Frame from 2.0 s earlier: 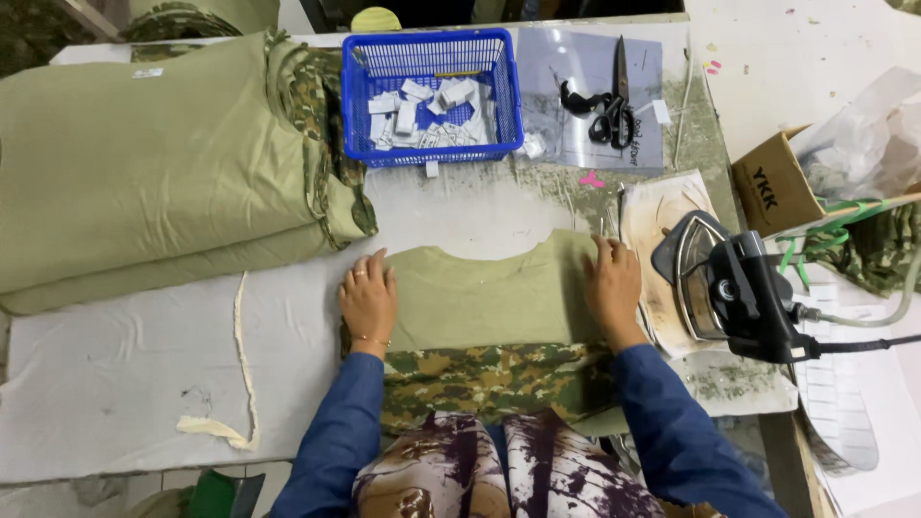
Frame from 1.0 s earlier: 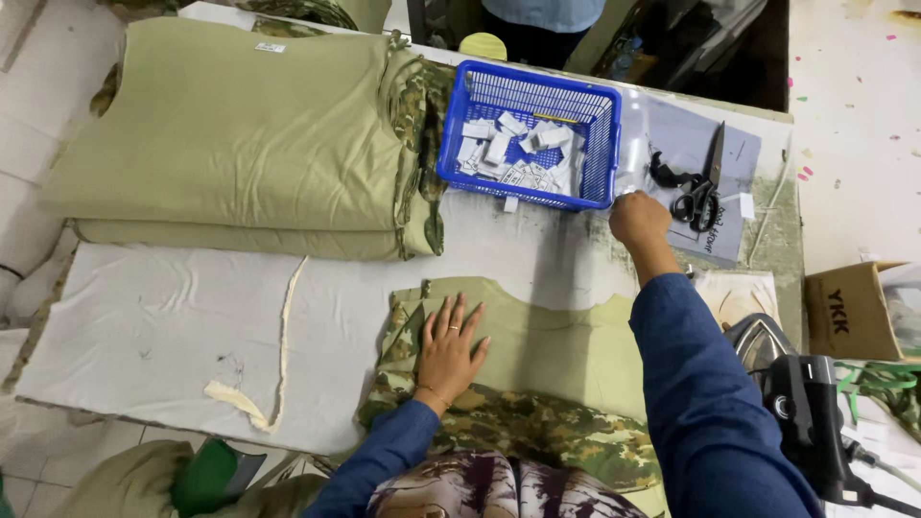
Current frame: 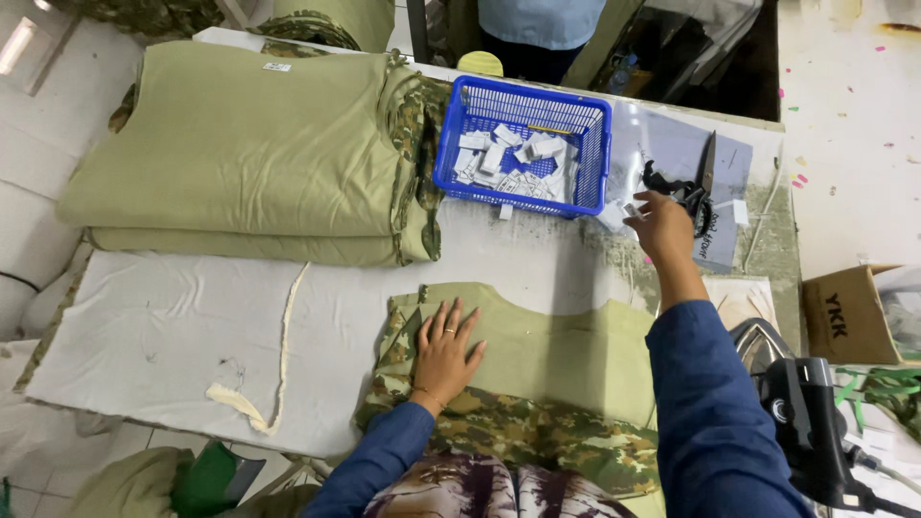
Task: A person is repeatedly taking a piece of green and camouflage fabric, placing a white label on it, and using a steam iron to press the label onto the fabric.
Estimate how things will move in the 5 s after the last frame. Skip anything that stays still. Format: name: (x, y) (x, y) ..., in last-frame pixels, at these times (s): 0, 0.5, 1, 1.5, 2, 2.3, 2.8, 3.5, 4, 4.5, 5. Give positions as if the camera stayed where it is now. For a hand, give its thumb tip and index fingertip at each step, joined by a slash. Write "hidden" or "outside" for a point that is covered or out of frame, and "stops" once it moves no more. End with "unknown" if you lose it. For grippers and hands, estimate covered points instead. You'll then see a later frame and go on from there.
black steam iron: (794, 410) (794, 410) (794, 410) (794, 410) (794, 410) (798, 413) (629, 368) (774, 384) (806, 411) stops
green and camouflage fabric piece: (518, 432) (518, 432) (518, 432) (518, 432) (518, 432) (518, 432) (518, 432) (518, 432) (513, 429) (512, 426) (539, 353)
small white printed label: (633, 209) (559, 338) (535, 382) (521, 364) (519, 363) (517, 362) (517, 362) (517, 362) (517, 362) (517, 362) hidden
left hand: (485, 349)/(480, 317) (553, 348)/(532, 293) (516, 386)/(507, 350) (502, 365)/(463, 321) (503, 371)/(467, 321) (464, 344)/(445, 311) (419, 324)/(399, 296) (488, 391)/(480, 363) (500, 425)/(497, 403) (455, 416)/(455, 398) (483, 366)/(490, 339)
right hand: (632, 228)/(638, 205) (546, 360)/(559, 323) (548, 386)/(551, 374) (531, 376)/(560, 365) (527, 377)/(559, 367) (709, 356)/(755, 362) (587, 371)/(610, 346) (771, 341)/(803, 355) (545, 435)/(547, 416) (581, 438)/(581, 420) (593, 374)/(599, 351)

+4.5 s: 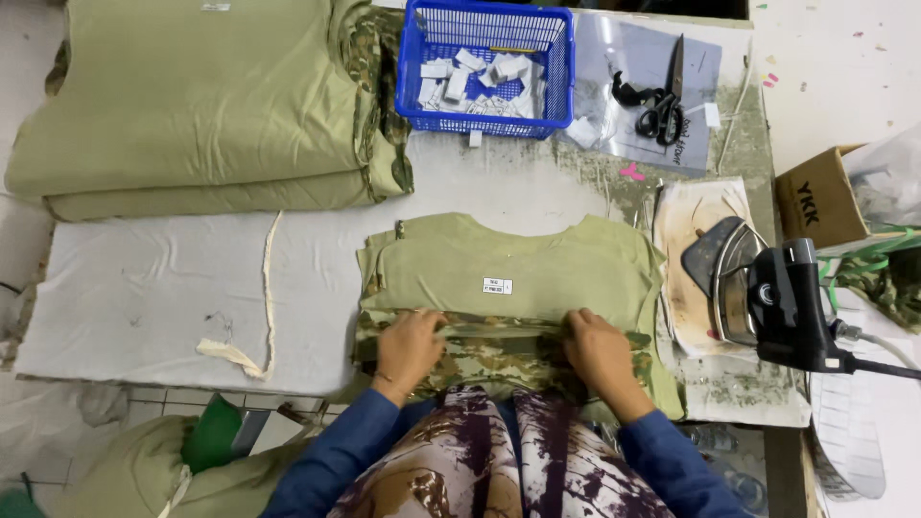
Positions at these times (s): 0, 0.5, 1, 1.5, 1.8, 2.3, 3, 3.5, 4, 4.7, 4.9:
black steam iron: (777, 298) (777, 298) (777, 298) (777, 298) (777, 298) (777, 298) (777, 298) (777, 298) (752, 278) (641, 268) (763, 271)
green and camouflage fabric piece: (501, 345) (521, 272) (513, 271) stops
small white printed label: hidden hidden hidden (601, 109) (607, 185) (516, 284) (507, 282) stops
left hand: (444, 342)/(442, 325) (465, 289)/(470, 262) (450, 256)/(434, 224) (451, 256)/(434, 225) (451, 258)/(434, 228) (467, 284)/(448, 253) (490, 295)/(453, 248) (470, 284)/(444, 246) (455, 242)/(445, 239) (444, 304)/(441, 289) (446, 303)/(441, 288)
right hand: (568, 349)/(566, 333) (575, 287)/(579, 265) (598, 129)/(601, 128) (595, 119)/(593, 115) (600, 202)/(590, 183) (533, 301)/(553, 281) (523, 301)/(550, 287) (628, 269)/(663, 259) (736, 238)/(763, 234) (614, 252)/(633, 232) (746, 230)/(781, 231)

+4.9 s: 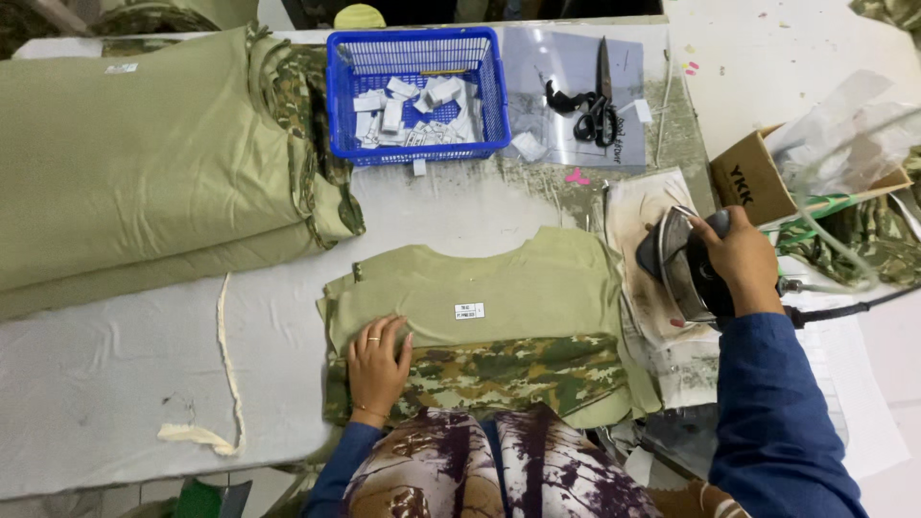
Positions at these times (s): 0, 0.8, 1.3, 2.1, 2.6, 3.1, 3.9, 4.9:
black steam iron: (705, 268) (724, 282) stops
green and camouflage fabric piece: (478, 374) (472, 371) (470, 302) stops
small white printed label: hidden hidden hidden hidden hidden hidden (541, 153) (471, 316)
left hand: (410, 348)/(404, 332) (444, 391)/(444, 373) (378, 293)/(373, 294) (424, 309)/(408, 275) (426, 312)/(410, 278) (427, 311)/(411, 278) (451, 293)/(445, 272) (454, 328)/(413, 289)
right hand: (684, 231)/(716, 226) (504, 381)/(502, 360) (569, 286)/(565, 272) (580, 205)/(583, 203) (534, 159)/(538, 156) (537, 156)/(540, 155) (527, 175)/(541, 181) (486, 323)/(507, 310)

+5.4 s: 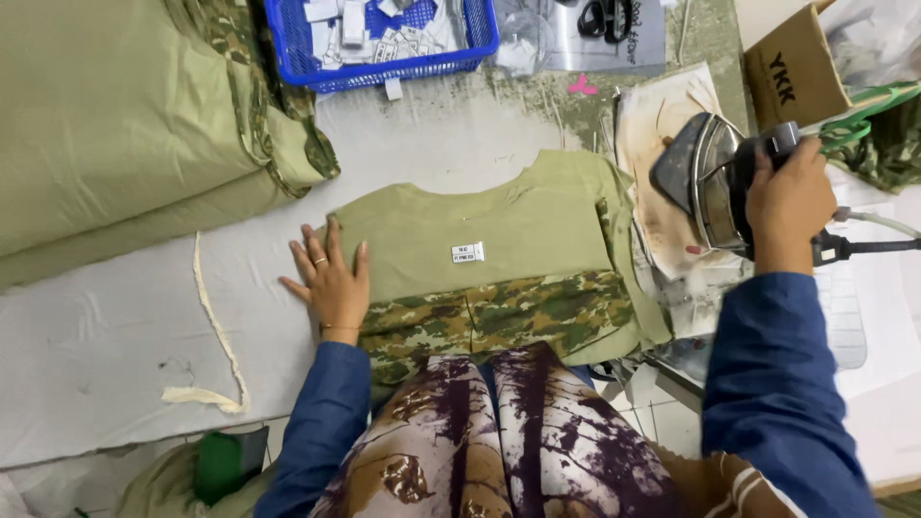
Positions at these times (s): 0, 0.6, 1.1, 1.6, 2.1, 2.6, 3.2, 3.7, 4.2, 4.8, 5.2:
black steam iron: (748, 194) (449, 253) (725, 190) (738, 204) stops
green and camouflage fabric piece: (482, 317) (482, 317) (472, 321) (473, 310) (468, 252) (458, 245) stops
small white printed label: hidden hidden hidden hidden hidden hidden hidden (465, 238) (449, 256) stops
left hand: (369, 258)/(334, 232) (348, 270)/(317, 255) (462, 332)/(451, 328) (448, 320)/(436, 294) (372, 236)/(365, 240) (439, 264)/(425, 226) (436, 278)/(424, 238) (382, 257)/(351, 232) (456, 284)/(446, 269) (436, 265)/(412, 244) (431, 271)/(386, 232)
right hand: (752, 157)/(796, 155) (422, 305)/(441, 258) (719, 148)/(754, 183) (532, 291)/(527, 268) (571, 197)/(574, 191) (528, 117)/(530, 110) (508, 142)/(503, 136) (550, 202)/(558, 182) (445, 272)/(458, 255) (462, 262)/(470, 252) (466, 263)/(488, 244)

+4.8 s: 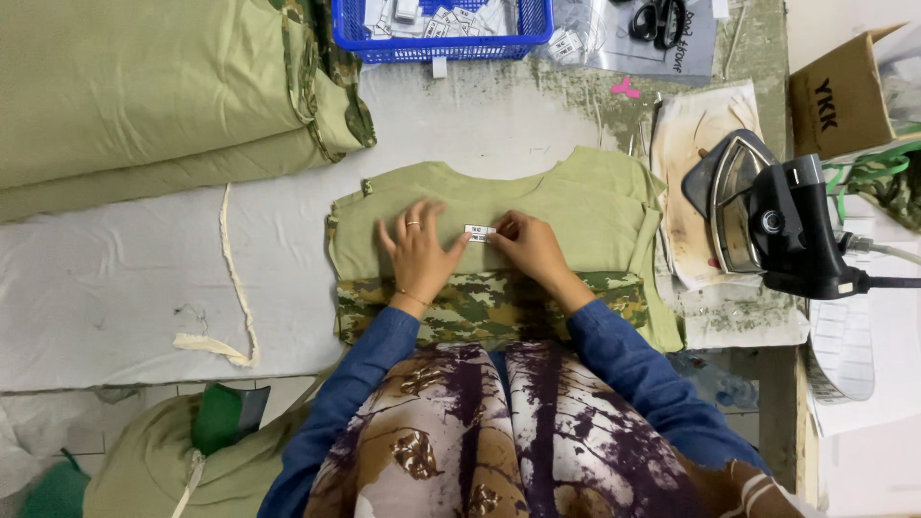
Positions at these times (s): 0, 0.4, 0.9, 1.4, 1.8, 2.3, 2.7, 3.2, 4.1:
black steam iron: (777, 220) (777, 220) (781, 230) (582, 213) (533, 223) (759, 201) (767, 214) stops
green and camouflage fabric piece: (489, 308) (489, 308) (489, 308) (489, 308) (489, 308) (489, 308) (486, 308) (487, 242) (480, 229)
left hand: (465, 245)/(444, 221) (460, 250)/(421, 205) (410, 229)/(381, 196) (369, 221)/(355, 193) (328, 222)/(313, 197) (334, 221)/(334, 202) (487, 317)/(476, 299) (385, 243)/(380, 230) (431, 222)/(405, 189)
right hand: (490, 246)/(498, 237) (495, 247)/(518, 231) (712, 180)/(755, 168) (536, 241)/(545, 200) (493, 247)/(499, 206) (738, 176)/(805, 137) (501, 301)/(507, 304) (594, 230)/(591, 216) (567, 70)/(572, 59)

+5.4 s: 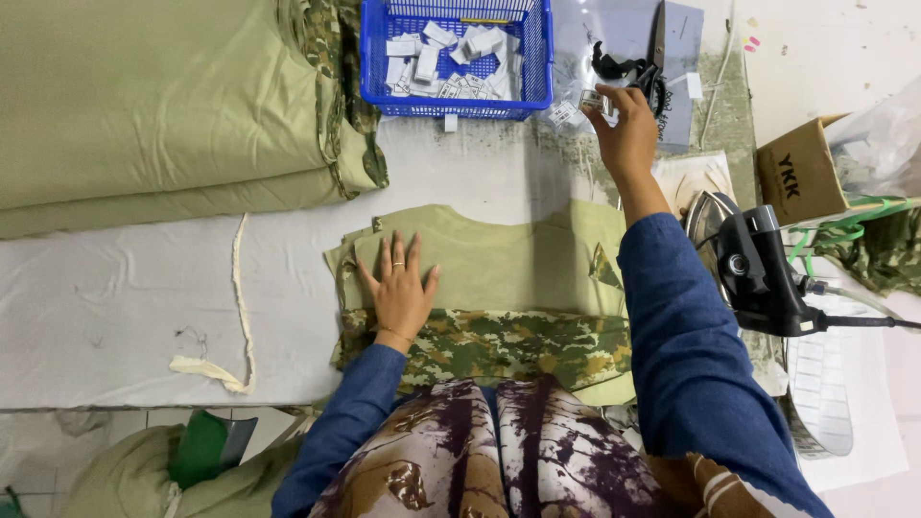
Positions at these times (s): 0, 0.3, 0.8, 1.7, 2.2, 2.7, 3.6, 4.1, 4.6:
small white printed label: (593, 101) (601, 98) (589, 92) (495, 212) (500, 243) (504, 271) (481, 268) (478, 275) (477, 275)
left hand: (439, 276)/(420, 244) (439, 279)/(426, 253) (436, 276)/(428, 256) (477, 231)/(466, 218) (421, 267)/(398, 232) (441, 278)/(404, 243) (459, 284)/(422, 238) stops
right hand: (586, 114)/(597, 92) (586, 106)/(603, 86) (578, 98)/(586, 83) (507, 209)/(514, 203) (592, 110)/(602, 108) (494, 287)/(513, 272) (498, 284)/(524, 274) (493, 291)/(521, 279) (494, 292)/(520, 280)

